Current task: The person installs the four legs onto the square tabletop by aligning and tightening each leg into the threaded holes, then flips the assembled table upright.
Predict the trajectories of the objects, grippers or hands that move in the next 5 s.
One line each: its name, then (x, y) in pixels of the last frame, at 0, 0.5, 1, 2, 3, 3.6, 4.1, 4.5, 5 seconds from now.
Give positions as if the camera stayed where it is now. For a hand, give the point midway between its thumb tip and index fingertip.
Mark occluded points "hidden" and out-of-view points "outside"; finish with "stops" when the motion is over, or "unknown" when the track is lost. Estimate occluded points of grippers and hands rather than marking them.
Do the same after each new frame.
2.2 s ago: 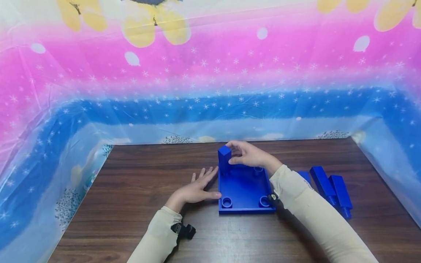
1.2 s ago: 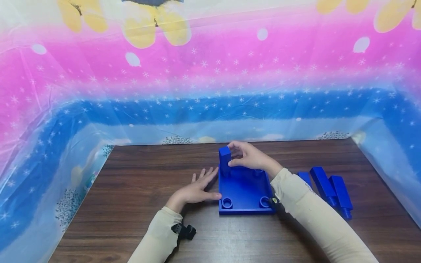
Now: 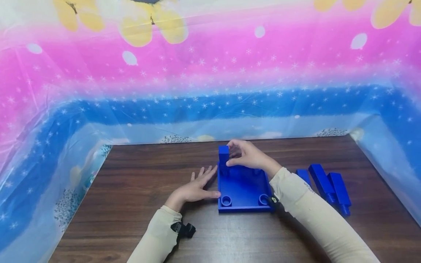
right hand: (221, 156) (220, 155) (219, 158) (219, 158) (233, 151) (244, 151) (258, 153) (268, 156) (280, 161)

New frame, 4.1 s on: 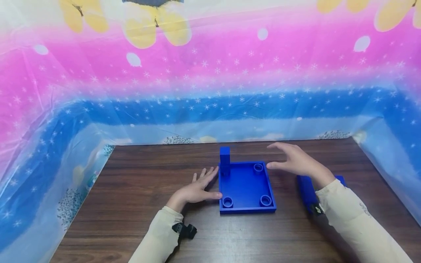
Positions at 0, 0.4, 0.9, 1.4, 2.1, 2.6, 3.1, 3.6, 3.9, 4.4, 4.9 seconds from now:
blue square table leg: (307, 190) (307, 190) (307, 190) (307, 190) (307, 192) (302, 189) (287, 172) (269, 166) (257, 166) (233, 171) (226, 183)
right hand: (260, 155) (270, 157) (282, 162) (288, 170) (288, 178) (284, 176) (274, 159) (260, 152) (249, 152) (226, 161) (221, 174)

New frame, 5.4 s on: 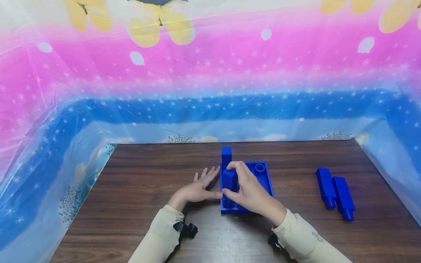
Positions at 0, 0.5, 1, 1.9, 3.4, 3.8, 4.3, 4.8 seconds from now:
right hand: (221, 177) (218, 183) (224, 182) (225, 181) (225, 185) (223, 180) stops

